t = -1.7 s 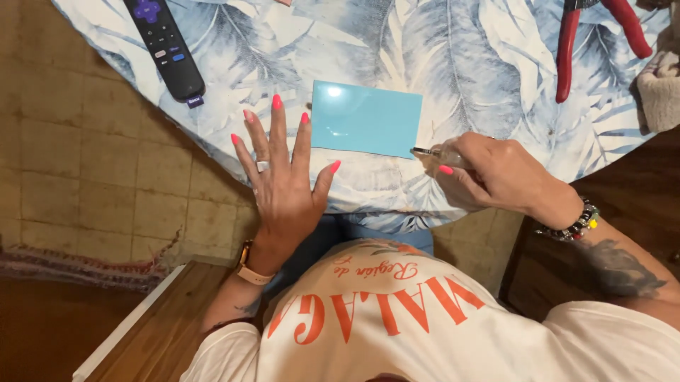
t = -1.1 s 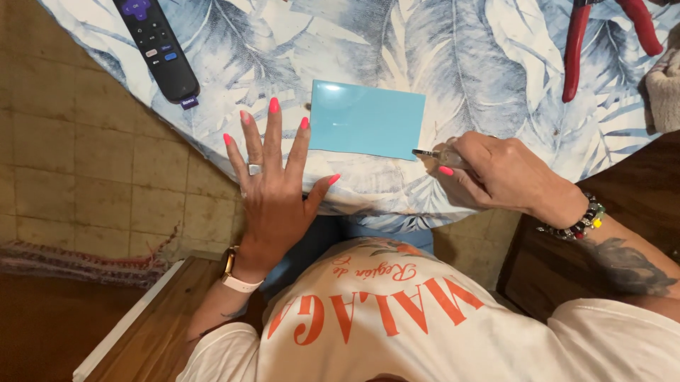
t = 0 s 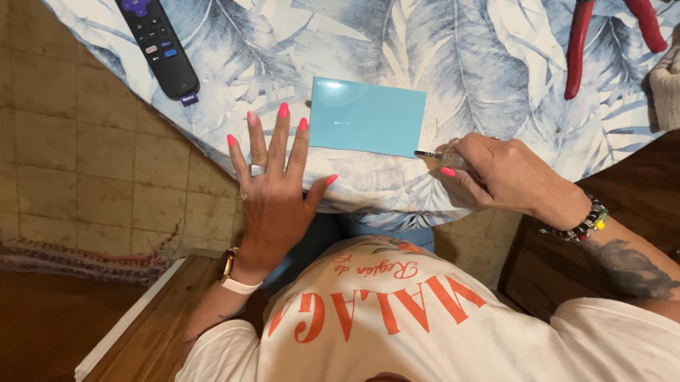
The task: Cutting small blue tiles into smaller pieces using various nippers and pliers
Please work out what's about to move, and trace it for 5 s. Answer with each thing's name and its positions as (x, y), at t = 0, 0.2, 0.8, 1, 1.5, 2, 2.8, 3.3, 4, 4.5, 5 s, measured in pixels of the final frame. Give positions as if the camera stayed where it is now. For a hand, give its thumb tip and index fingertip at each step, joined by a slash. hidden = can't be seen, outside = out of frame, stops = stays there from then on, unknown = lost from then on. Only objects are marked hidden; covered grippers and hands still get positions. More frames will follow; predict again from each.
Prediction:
clear pistol-grip glass cutter: (454, 160) (454, 160) (451, 162) (449, 163) (445, 162) (444, 163) (442, 161) (438, 161) (429, 159) (421, 157) (414, 156)
left hand: (338, 175)/(305, 121) (336, 178)/(305, 126) (347, 197)/(304, 130) (357, 210)/(305, 131) (355, 219)/(302, 131) (356, 220)/(301, 131) (356, 219)/(301, 131) (357, 219)/(300, 132) (356, 221)/(301, 136) (351, 220)/(299, 135) (349, 225)/(298, 133)
right hand: (456, 170)/(466, 156) (458, 170)/(464, 157) (453, 171)/(470, 165) (449, 175)/(467, 165) (445, 176)/(468, 163) (452, 174)/(469, 162) (448, 174)/(467, 160) (443, 173)/(462, 161) (436, 172)/(451, 158) (428, 172)/(444, 157) (421, 172)/(435, 155)

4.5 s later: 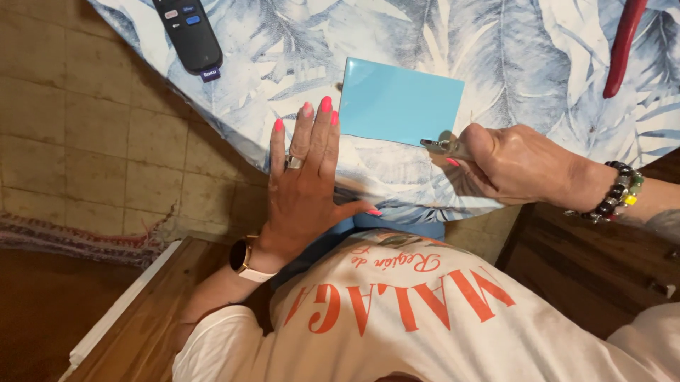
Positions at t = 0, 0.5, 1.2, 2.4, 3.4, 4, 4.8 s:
clear pistol-grip glass cutter: (456, 147) (448, 146) (435, 143) (411, 137) (391, 135) (454, 77) (425, 149)
left hand: (386, 212)/(335, 118) (384, 217)/(333, 116) (378, 214)/(332, 117) (376, 213)/(332, 119) (379, 207)/(331, 121) (374, 203)/(326, 121) (357, 149)/(355, 71)
right hand: (462, 164)/(480, 150) (455, 164)/(472, 146) (439, 161)/(458, 144) (418, 153)/(435, 139) (404, 149)/(409, 132) (448, 99)/(442, 102) (451, 165)/(459, 139)

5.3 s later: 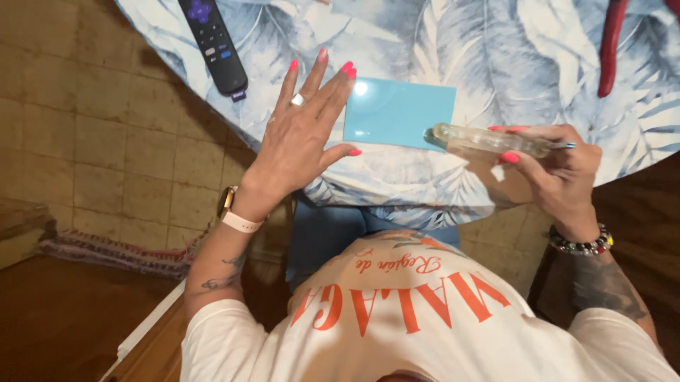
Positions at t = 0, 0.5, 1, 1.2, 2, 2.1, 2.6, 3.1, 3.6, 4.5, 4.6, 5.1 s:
light blue glass tile: (399, 114) (398, 113) (443, 109) (446, 115) (433, 104) (422, 107) (364, 99) (342, 104) (341, 108) (349, 104) stops
clear pistol-grip glass cutter: (494, 141) (518, 71) (489, 42) stops
black-handled flat-jaw pliers: hidden hidden hidden hidden outside outside (519, 85) (480, 149) (457, 157) (442, 157) (440, 157) (440, 147)
left hand: (360, 147)/(354, 74) (366, 144)/(371, 64) (463, 157)/(478, 50) (489, 149)/(492, 50) (460, 122)/(447, 44) (432, 106)/(432, 43) (243, 113)/(323, 48) (225, 120)/(274, 77) (223, 120)/(264, 85) (236, 113)/(278, 72) (238, 117)/(275, 79) (241, 104)/(282, 79)
right hand: (506, 153)/(519, 135) (581, 33)/(589, 28) outside unknown

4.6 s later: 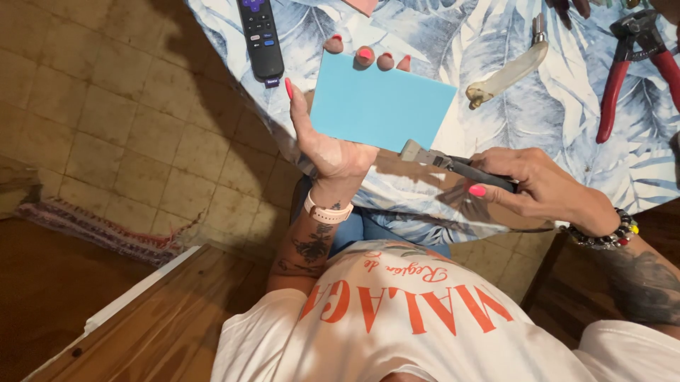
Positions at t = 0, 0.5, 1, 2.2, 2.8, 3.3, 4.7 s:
light blue glass tile: (380, 103) (385, 106) (385, 105) (396, 104) (399, 97) (394, 90) (375, 159)
black-handled flat-jaw pliers: (457, 167) (454, 160) (455, 160) (453, 158) (459, 153) (487, 152) (505, 150)
left hand: (293, 87)/(335, 58) (295, 78)/(338, 61) (299, 81)/(338, 61) (299, 77)/(350, 59) (313, 70)/(353, 48) (326, 70)/(351, 37) (367, 147)/(355, 148)
right hand: (476, 191)/(468, 185) (485, 179)/(478, 172) (493, 176)/(472, 166) (495, 177)/(481, 174) (492, 177)/(475, 142) (504, 186)/(516, 191) (527, 184)/(512, 178)

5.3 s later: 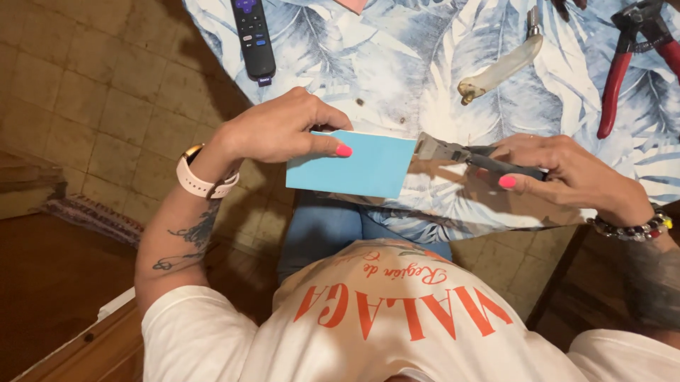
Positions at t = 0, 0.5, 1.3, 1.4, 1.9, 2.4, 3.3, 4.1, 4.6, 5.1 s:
light blue glass tile: (352, 164) (358, 172) (352, 155) (349, 123) (313, 129) (306, 132) (308, 131) (307, 128) (316, 129) (314, 129)
black-handled flat-jaw pliers: (476, 157) (460, 162) (460, 156) (457, 151) (420, 151) (417, 152) (419, 152) (421, 149) (427, 150) (422, 146)
left hand: (349, 150)/(331, 150) (360, 159)/(351, 159) (330, 136)/(353, 120) (224, 158)/(321, 72) (271, 119)/(302, 82) (273, 122)/(294, 87) (279, 123)/(297, 85) (277, 120)/(319, 77) (292, 119)/(333, 89) (278, 117)/(321, 95)
right hand: (503, 182)/(498, 187) (484, 188)/(476, 185) (481, 182)/(484, 184) (481, 181)/(471, 181) (437, 178)/(448, 188) (434, 177)/(448, 188) (434, 175)/(450, 188) (432, 177)/(440, 130) (448, 178)/(431, 155) (446, 176)/(434, 159)

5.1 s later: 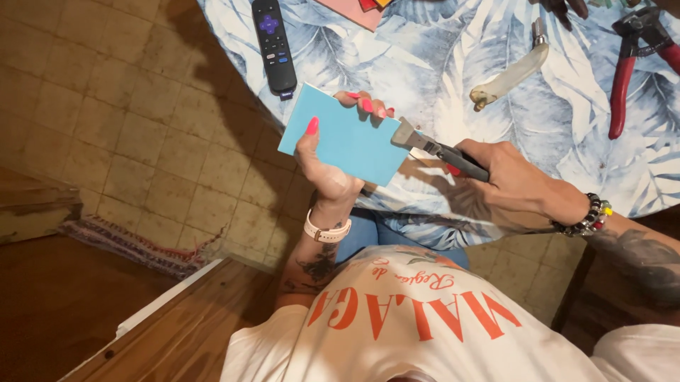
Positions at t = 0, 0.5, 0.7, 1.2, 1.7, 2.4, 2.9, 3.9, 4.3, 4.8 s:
light blue glass tile: (345, 135) (347, 135) (347, 134) (370, 135) (379, 143) (386, 142) (408, 148) (408, 149) (407, 149) (402, 149)
black-handled flat-jaw pliers: (441, 152) (442, 154) (444, 153) (454, 173) (484, 170) (484, 163) (471, 168) (463, 168) stops
left hand: (312, 124)/(351, 103) (308, 125)/(354, 103) (316, 122)/(357, 99) (339, 107)/(388, 88) (346, 115)/(389, 93) (354, 115)/(396, 88) (392, 120)/(414, 87) (392, 118)/(427, 96) (387, 117)/(420, 92) (389, 118)/(415, 89)
right hand: (466, 179)/(452, 164) (468, 182)/(454, 170) (468, 178)/(455, 159) (469, 203)/(476, 213) (502, 200)/(512, 214) (500, 196)/(494, 196) (492, 200)/(485, 201) (474, 195)/(480, 202) (470, 197)/(482, 194) (467, 201)/(461, 192)

